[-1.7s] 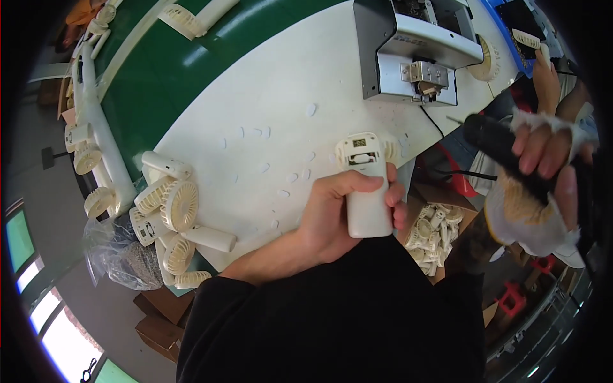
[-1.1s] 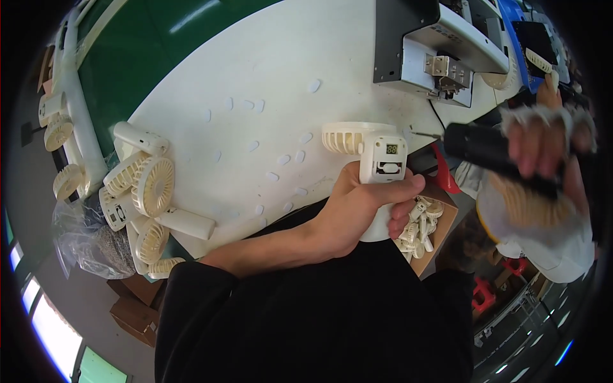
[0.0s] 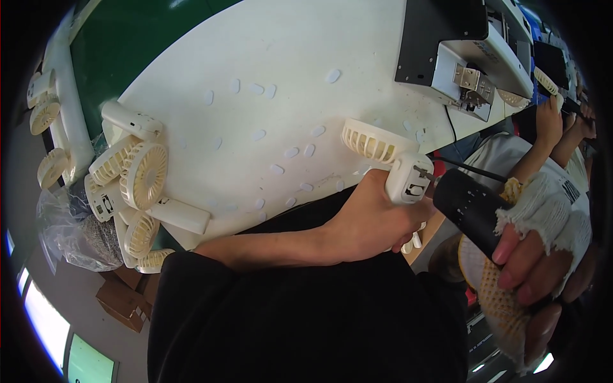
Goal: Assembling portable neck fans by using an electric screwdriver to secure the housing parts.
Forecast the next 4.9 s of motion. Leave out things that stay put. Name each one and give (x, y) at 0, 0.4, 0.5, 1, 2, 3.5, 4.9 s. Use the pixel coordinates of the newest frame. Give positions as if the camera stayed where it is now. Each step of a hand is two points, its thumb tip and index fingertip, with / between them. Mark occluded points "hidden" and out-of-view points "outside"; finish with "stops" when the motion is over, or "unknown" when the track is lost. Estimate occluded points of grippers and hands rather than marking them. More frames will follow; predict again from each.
black electric screwdriver: (498, 228) (551, 189) (552, 152) (529, 228) (511, 245) (445, 258) (528, 249)
cream handheld fan: (141, 153) (141, 153) (141, 153) (141, 153) (141, 153) (342, 211) (408, 180)
left hand: (424, 214)/(419, 218) (427, 208)/(417, 211) (426, 208)/(414, 214) (426, 208)/(415, 212) (424, 207)/(412, 215) (371, 195)/(395, 168) (436, 221)/(428, 219)

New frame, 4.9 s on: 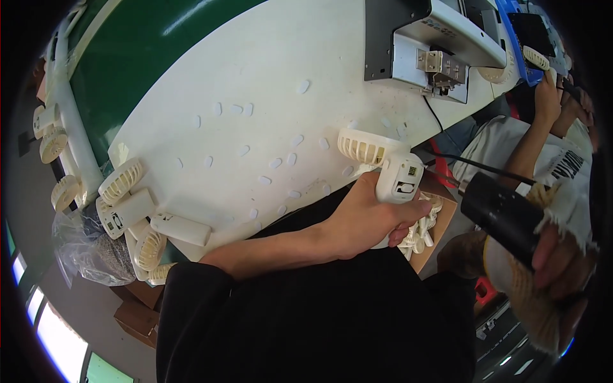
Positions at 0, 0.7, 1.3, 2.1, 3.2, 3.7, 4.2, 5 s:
black electric screwdriver: (525, 228) (488, 218) (521, 105) (509, 230) (500, 231) (501, 249) (469, 206) (544, 176)
cream handheld fan: (391, 174) (393, 175) (389, 174) (390, 173) (390, 173) (247, 112) (245, 69) (246, 1)
cream handheld fan: (165, 235) (165, 235) (165, 235) (165, 235) (165, 235) (165, 235) (155, 250) (376, 170)
left hand: (423, 212)/(414, 210) (420, 216)/(417, 212) (426, 208)/(409, 211) (423, 209)/(405, 213) (422, 210)/(409, 209) (307, 106)/(304, 116) (171, 207)/(164, 245) (380, 178)/(386, 200)
right hand: (576, 286)/(573, 259) (530, 326)/(562, 266) (561, 104)/(560, 90) (548, 327)/(576, 267) (522, 311)/(551, 259) (526, 279)/(537, 246) (492, 200)/(490, 182) (584, 228)/(588, 210)

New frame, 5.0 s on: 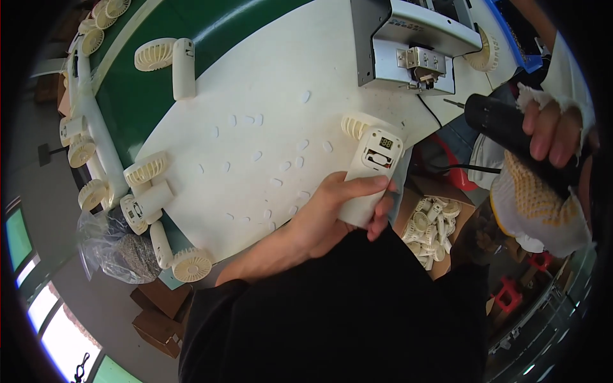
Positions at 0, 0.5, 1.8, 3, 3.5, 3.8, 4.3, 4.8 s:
black electric screwdriver: (529, 139) (493, 76) (478, 191) (493, 87) (497, 201) (478, 180) (483, 204) (485, 216)
cream handheld fan: (372, 163) (381, 161) (390, 167) (383, 169) (381, 169) (385, 171) (377, 171) (268, 102)
left hand: (373, 167)/(385, 191) (404, 172)/(409, 176) (421, 199)/(420, 195) (416, 197)/(403, 195) (413, 198)/(400, 196) (414, 202)/(406, 194) (396, 206)/(398, 196) (277, 98)/(306, 107)
right hand: (585, 184)/(584, 160) (551, 72)/(530, 45) (539, 277)/(556, 208) (540, 86)/(529, 64) (556, 298)/(565, 250) (532, 277)/(556, 205) (536, 284)/(560, 214) (503, 220)/(508, 185)

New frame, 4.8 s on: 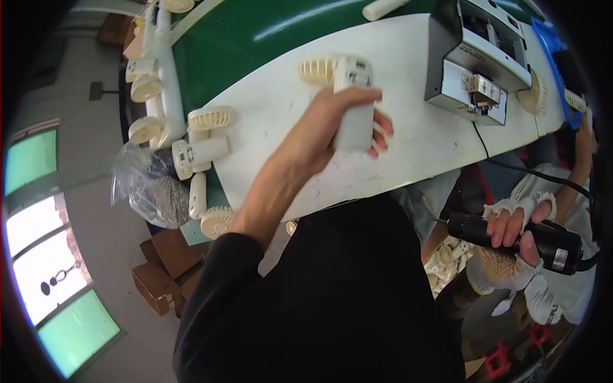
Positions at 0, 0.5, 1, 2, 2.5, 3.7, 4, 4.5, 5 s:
black electric screwdriver: (515, 239) (511, 227) (498, 217) (551, 124) (546, 207) (555, 142) (543, 125) (543, 117) (530, 195)
cream handheld fan: (347, 91) (344, 4) stops
cream handheld fan: (198, 154) (198, 154) (182, 136) (432, 175) (443, 173) (440, 172) (438, 169) stops
left hand: (366, 82)/(384, 101) (188, 132)/(175, 167) (204, 129)/(189, 150) (460, 186)/(453, 196) (465, 205)/(455, 210) (459, 208)/(456, 210) (459, 203)/(454, 207) (458, 201)/(452, 204) (458, 200)/(453, 201)
right hand: (531, 244)/(539, 216) (525, 218)/(529, 200) (501, 202)/(505, 189) (582, 129)/(579, 112) unknown

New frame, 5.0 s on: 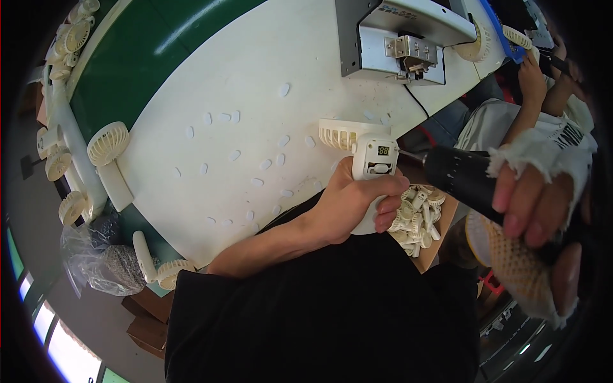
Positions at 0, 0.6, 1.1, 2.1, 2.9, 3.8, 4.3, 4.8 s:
black electric screwdriver: (498, 193) (483, 188) (496, 249) (486, 202) (520, 83) (483, 206) hidden hidden
cream handheld fan: (370, 159) (370, 158) (218, 92) outside stops
cream handheld fan: (109, 160) (109, 160) (109, 160) (144, 129) (326, 171) (367, 166) (366, 163) (345, 156)
left hand: (404, 184)/(399, 186) (407, 187)/(399, 193) (291, 77)/(289, 85) (152, 146)/(150, 153) (370, 158)/(372, 167) (409, 190)/(408, 197) (406, 181)/(394, 196) (400, 179)/(378, 204)
right hand: (568, 282)/(574, 204) (538, 283)/(561, 217) (525, 285)/(547, 245) (484, 196)/(493, 171) (546, 81)/(549, 63) (555, 306)/(580, 245) unknown

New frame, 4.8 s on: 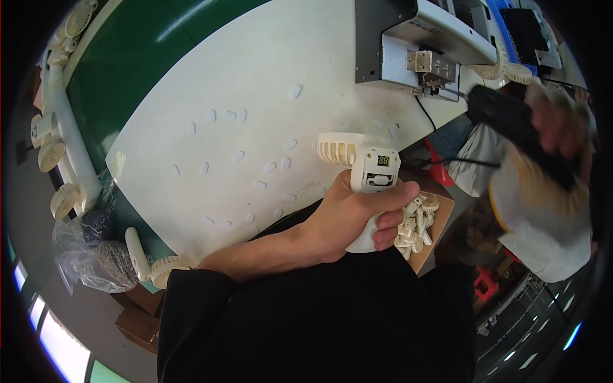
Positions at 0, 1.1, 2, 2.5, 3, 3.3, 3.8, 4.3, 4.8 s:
black electric screwdriver: hidden (477, 270) (544, 156) (506, 274) (486, 266) (478, 269) (472, 252) (428, 126) (398, 109)
cream handheld fan: (370, 172) (392, 190) (385, 185) (382, 185) (386, 187) (385, 189) (257, 55) hidden hidden
left hand: (414, 212)/(386, 228) (413, 231)/(411, 232) (417, 225)/(406, 225) (415, 227)/(404, 223) (415, 224)/(396, 230) (412, 223)/(401, 227) (328, 60)/(316, 59) (301, 34)/(282, 58) (382, 243)/(374, 251)

